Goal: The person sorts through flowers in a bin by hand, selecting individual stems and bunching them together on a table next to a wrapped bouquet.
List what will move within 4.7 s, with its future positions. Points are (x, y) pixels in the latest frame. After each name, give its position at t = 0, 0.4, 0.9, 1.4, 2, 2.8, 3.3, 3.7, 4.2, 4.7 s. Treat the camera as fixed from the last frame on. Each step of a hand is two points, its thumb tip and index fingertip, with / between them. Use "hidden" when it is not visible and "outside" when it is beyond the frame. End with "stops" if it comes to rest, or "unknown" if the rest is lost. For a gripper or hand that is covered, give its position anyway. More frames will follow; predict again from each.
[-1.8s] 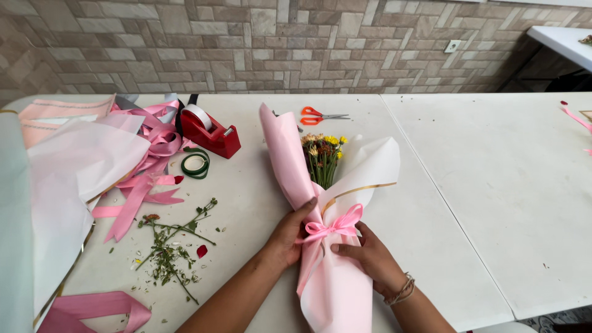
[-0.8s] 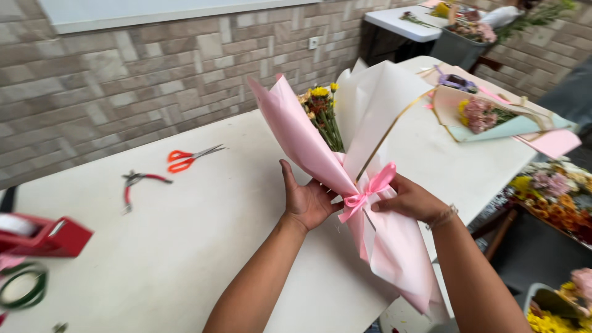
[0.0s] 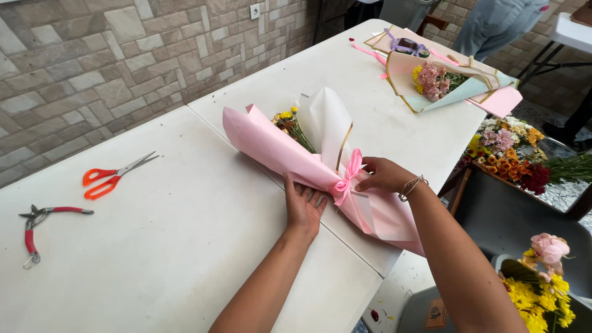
bunch of yellow, white and purple flowers: hidden (527, 322) (527, 322) (527, 322) (516, 313) outside outside outside outside outside
left hand: (277, 172)/(304, 175) (315, 207)/(300, 197) (360, 280)/(360, 257) (359, 280)/(357, 257) (361, 280)/(361, 257) (360, 280)/(360, 257) (428, 298)/(430, 266) outside outside outside
right hand: (359, 189)/(354, 165) (372, 194)/(381, 169) outside outside (494, 323)/(503, 297) outside outside outside outside outside

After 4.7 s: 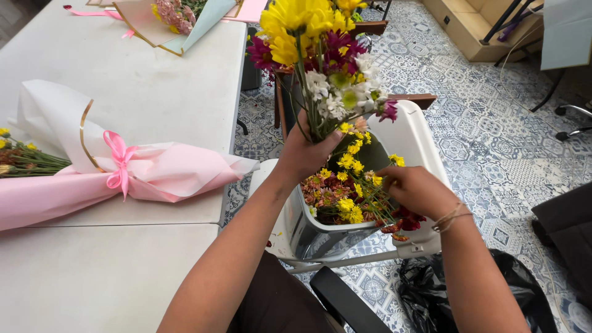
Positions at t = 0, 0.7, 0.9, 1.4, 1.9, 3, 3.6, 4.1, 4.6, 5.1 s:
bunch of yellow, white and purple flowers: (322, 79) (308, 69) (310, 66) (309, 69) (313, 58) (340, 84) (333, 83) (288, 71) (299, 94) (271, 95)
rust-red flower sprig: (388, 220) (352, 185) (379, 147) (394, 137) (356, 133) (382, 99) (363, 107) (321, 84) (351, 107) (303, 107)
peach flower sprig: hidden hidden hidden hidden hidden hidden hidden hidden (351, 80) (304, 84)
left hand: (337, 129)/(329, 109) (339, 116)/(340, 102) (344, 116)/(344, 101) (341, 118)/(340, 104) (350, 115)/(352, 99) (362, 147)/(355, 139) (352, 148)/(344, 133) (334, 130)/(323, 117) (334, 148)/(327, 140) (334, 142)/(323, 127)
right hand: (391, 186)/(378, 171) (362, 176)/(356, 174) (383, 139)/(375, 146) (420, 135)/(366, 125) (342, 175)/(335, 136) (365, 111)/(357, 109) (362, 125)/(361, 95) (323, 164)/(323, 125) (333, 153)/(325, 145) (325, 156)/(319, 146)

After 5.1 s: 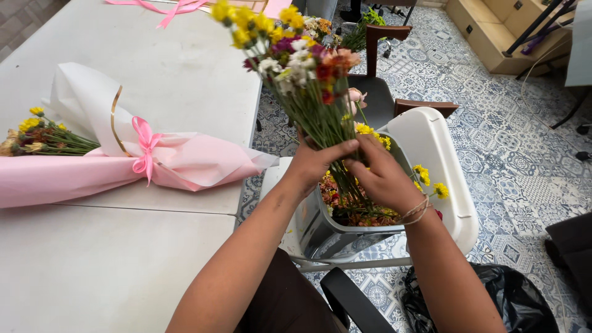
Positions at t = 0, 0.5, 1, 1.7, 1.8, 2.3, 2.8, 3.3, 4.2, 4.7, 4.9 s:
bunch of yellow, white and purple flowers: (303, 93) (264, 103) (219, 110) (241, 105) (243, 101) (236, 111) (211, 98) (215, 111) (231, 134) (225, 135) (222, 131)
rust-red flower sprig: (331, 106) (345, 90) (324, 123) (310, 222) (310, 228) (383, 163) (237, 145) (111, 242) (120, 243) stops
peach flower sprig: (338, 83) (307, 91) (265, 82) (278, 77) (278, 75) (269, 84) (197, 53) (211, 95) (281, 132) (392, 122) (397, 114)
left hand: (364, 143)/(351, 127) (336, 144)/(327, 133) (300, 131)/(294, 123) (308, 116)/(303, 115) (309, 115)/(304, 115) (304, 124)/(298, 124) (284, 161)/(287, 141) (289, 177)/(296, 155) (312, 179)/(305, 158) (299, 174)/(298, 155) (297, 173)/(297, 155)
right hand: (351, 157)/(345, 147) (369, 133)/(359, 134) (350, 153)/(353, 147) (313, 196)/(308, 186) (313, 197)/(308, 187) (350, 173)/(349, 169) (256, 186)/(258, 168) (159, 258)/(151, 232) (328, 183)/(322, 175) (360, 162)/(352, 142) (363, 152)/(360, 137)

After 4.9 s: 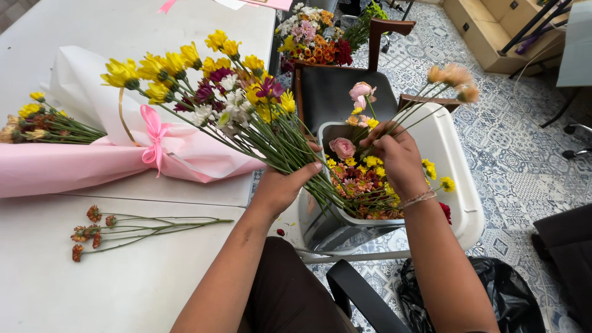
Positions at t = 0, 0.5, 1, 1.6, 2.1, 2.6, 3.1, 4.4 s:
bunch of yellow, white and purple flowers: (242, 120) (218, 117) (170, 110) (240, 101) (223, 102) (188, 124) (242, 114) (160, 103)
peach flower sprig: (418, 106) (360, 145) (361, 144) (205, 155) (144, 212) (152, 213) stops
yellow flower sprig: hidden hidden hidden hidden hidden (229, 127) (290, 129) (325, 127)
left hand: (317, 164)/(315, 146) (303, 159)/(300, 140) (284, 152)/(279, 132) (314, 201)/(325, 176) (298, 170)/(305, 156) (296, 157)/(294, 145) (323, 175)/(316, 156) (268, 152)/(260, 134)
right hand: (377, 144)/(375, 130) (344, 132)/(348, 130) (321, 156)/(315, 141) (233, 175)/(231, 162) (184, 222)/(177, 194) (344, 211)/(362, 225) (325, 178)/(317, 156) (328, 146)/(328, 145)

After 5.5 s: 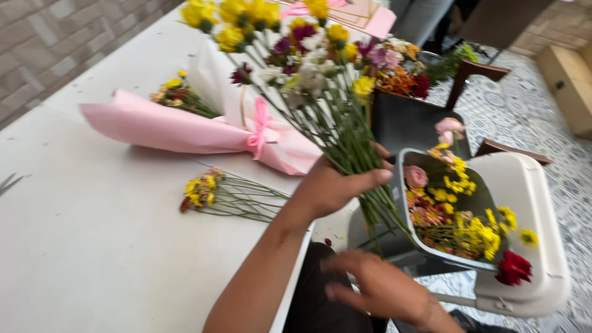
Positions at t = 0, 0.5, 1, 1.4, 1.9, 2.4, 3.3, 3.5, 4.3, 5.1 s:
bunch of yellow, white and purple flowers: (319, 102) (354, 128) (373, 136) (366, 132) (352, 129) (340, 114) (317, 98) (318, 96) (398, 120) (364, 135)
yellow flower sprig: hidden (385, 125) (406, 137) (432, 135) (540, 133) (440, 133) (374, 173) (375, 169) (213, 200) (207, 201)
left hand: (390, 176)/(390, 160) (420, 188)/(409, 177) (431, 203)/(415, 190) (403, 201)/(397, 193) (388, 190)/(381, 184) (384, 180)/(375, 172) (380, 172)/(374, 164) (385, 176)/(379, 168) (433, 213)/(427, 209) (416, 193)/(405, 189)
right hand: (326, 279)/(320, 260) (406, 204)/(409, 176) (415, 205)/(413, 197) (462, 193)/(455, 174) (494, 164)/(479, 169) (443, 158)/(436, 155) (391, 184)/(381, 173) (394, 181)/(386, 167) (238, 216)/(234, 184) (414, 289)/(407, 278)

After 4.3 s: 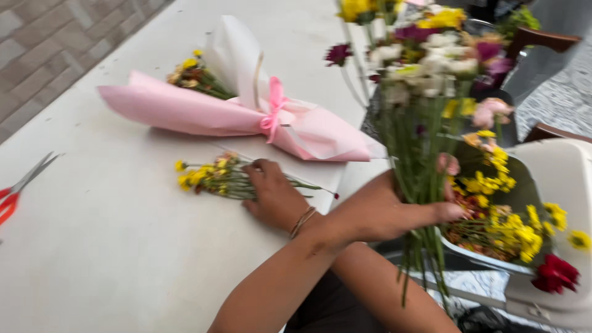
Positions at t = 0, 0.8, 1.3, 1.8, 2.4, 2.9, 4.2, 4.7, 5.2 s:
bunch of yellow, white and purple flowers: (421, 102) (382, 118) (393, 127) (382, 127) (357, 118) (341, 99) (373, 115) (358, 107) (372, 120)
thin stem with single pale bloom: hidden hidden (450, 134) (491, 120) (442, 154) (403, 155) (257, 170) (262, 174) (262, 174)
left hand: (455, 211)/(449, 205) (440, 185)/(428, 180) (446, 197)/(432, 188) (435, 186)/(425, 187) (409, 163)/(400, 166) (404, 150)/(393, 153) (445, 175)/(432, 180) (428, 167)/(417, 172) (431, 181)/(418, 175)
right hand: (250, 201)/(247, 168) (426, 293)/(419, 280) (437, 193)/(437, 179) (486, 168)/(472, 162) (455, 161)/(453, 157) (411, 166)/(409, 161) (280, 182)/(267, 167) (329, 259)/(324, 234) (421, 192)/(420, 175)

